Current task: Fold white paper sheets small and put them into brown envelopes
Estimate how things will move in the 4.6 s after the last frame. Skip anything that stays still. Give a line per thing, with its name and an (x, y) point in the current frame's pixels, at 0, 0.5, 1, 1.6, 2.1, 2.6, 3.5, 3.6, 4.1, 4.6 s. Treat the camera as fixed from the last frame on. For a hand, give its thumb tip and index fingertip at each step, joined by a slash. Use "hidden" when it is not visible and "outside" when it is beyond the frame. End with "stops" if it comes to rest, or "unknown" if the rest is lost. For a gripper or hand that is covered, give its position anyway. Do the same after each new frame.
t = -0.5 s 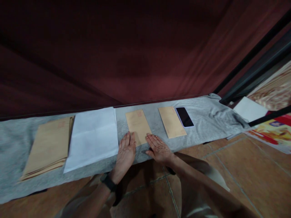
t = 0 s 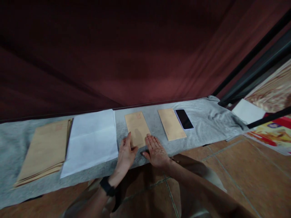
brown envelope: (138, 130) (138, 129) (143, 115) (140, 130) stops
left hand: (136, 146)/(131, 133) (141, 144)/(126, 131) (143, 138)/(145, 137) (143, 145)/(139, 144) (136, 145)/(134, 143) (141, 130)/(139, 122) (146, 131)/(148, 124) (147, 135)/(149, 126) (152, 155)/(154, 143) (154, 162)/(155, 147)
right hand: (143, 153)/(145, 139) (142, 149)/(145, 135) (152, 129)/(143, 130) (150, 137)/(151, 126) (144, 144)/(145, 133) (143, 144)/(145, 133) (151, 137)/(150, 127) (152, 135)/(151, 126) (154, 133)/(152, 125) (153, 137)/(151, 131)

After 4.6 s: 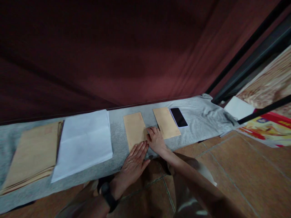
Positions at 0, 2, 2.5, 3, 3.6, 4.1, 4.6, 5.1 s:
brown envelope: (136, 130) (135, 126) (138, 127) (139, 126) (130, 116) (133, 115) (145, 118) (163, 119)
left hand: (149, 161)/(150, 146) (139, 139)/(141, 149) (146, 153)/(141, 138) (138, 147)/(131, 135) (131, 132)/(132, 128) (134, 134)/(133, 135) (142, 136)/(141, 134) (162, 133)/(159, 133)
right hand: (149, 136)/(146, 130) (139, 140)/(141, 142) (144, 144)/(147, 145) (144, 141)/(147, 142) (143, 128)/(141, 134) (138, 135)/(139, 137) (156, 130)/(159, 131) (175, 129)/(177, 129)

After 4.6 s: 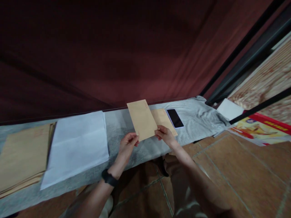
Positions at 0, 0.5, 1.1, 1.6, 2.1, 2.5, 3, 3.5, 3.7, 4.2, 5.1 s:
brown envelope: (142, 119) (160, 120) (163, 123) stops
white paper sheet: (78, 146) (78, 146) (78, 146) (78, 146) (78, 146) (78, 146) (78, 146) (78, 146) (78, 146) (78, 148) (131, 135)
left hand: (140, 137)/(139, 136) (159, 134)/(156, 134) (160, 134)/(158, 133) (161, 139)/(162, 134) (162, 139)/(163, 137) (161, 141)/(163, 138) (121, 144)/(109, 134) (112, 152)/(103, 145) (112, 159)/(106, 148) (103, 159)/(109, 157) (124, 144)/(126, 142)
right hand: (154, 131)/(156, 132) (172, 130)/(174, 130) (174, 132)/(175, 132) (175, 132)/(176, 132) (175, 133)/(177, 132) (176, 130)/(177, 131) (155, 133)/(152, 132) (130, 140)/(126, 139) (123, 140)/(120, 140) (121, 140)/(118, 140) unknown

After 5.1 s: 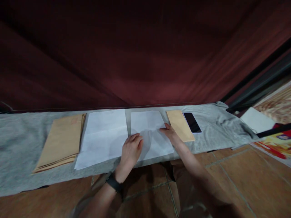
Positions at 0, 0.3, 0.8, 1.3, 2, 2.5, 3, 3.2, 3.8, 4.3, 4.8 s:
left hand: (142, 141)/(143, 139) (143, 144)/(142, 137) (147, 146)/(145, 138) (148, 137)/(148, 129) (142, 128)/(138, 121) (151, 119)/(147, 113) (143, 129)/(139, 122) (147, 136)/(145, 128) (152, 144)/(151, 134) (160, 158)/(157, 142) (161, 159)/(160, 145)

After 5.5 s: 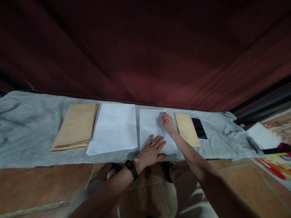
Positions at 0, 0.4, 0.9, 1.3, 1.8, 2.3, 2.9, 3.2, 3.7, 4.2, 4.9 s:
left hand: (165, 156)/(166, 144) (163, 153)/(162, 139) (145, 133)/(144, 125) (142, 129)/(143, 123) (141, 127)/(143, 120) (150, 131)/(150, 124) (155, 135)/(153, 126) (154, 137)/(151, 127) (156, 143)/(157, 132) (158, 146)/(157, 135) (155, 142)/(155, 130)
right hand: (161, 119)/(163, 114) (159, 136)/(159, 128) (158, 135)/(160, 127) (156, 137)/(157, 128) (154, 137)/(156, 128) (155, 136)/(156, 128) (157, 137)/(156, 128) (160, 135)/(161, 127) (159, 135)/(158, 127) (159, 137)/(159, 129) (160, 133)/(162, 125)

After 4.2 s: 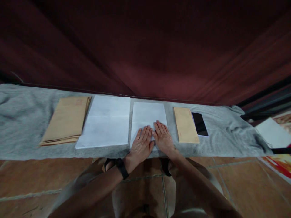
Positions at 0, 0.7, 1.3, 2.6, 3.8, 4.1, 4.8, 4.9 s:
left hand: (152, 142)/(152, 131) (150, 138)/(150, 126) (152, 132)/(151, 123) (150, 132)/(150, 122) (151, 113)/(150, 106) (147, 114)/(145, 106) (149, 131)/(147, 121) (147, 130)/(145, 120)
right hand: (154, 133)/(154, 124) (156, 129)/(158, 120) (154, 126)/(156, 118) (158, 119)/(161, 112) (153, 122)/(155, 115) (153, 122)/(155, 114) (154, 122)/(157, 115) (155, 122)/(159, 115)

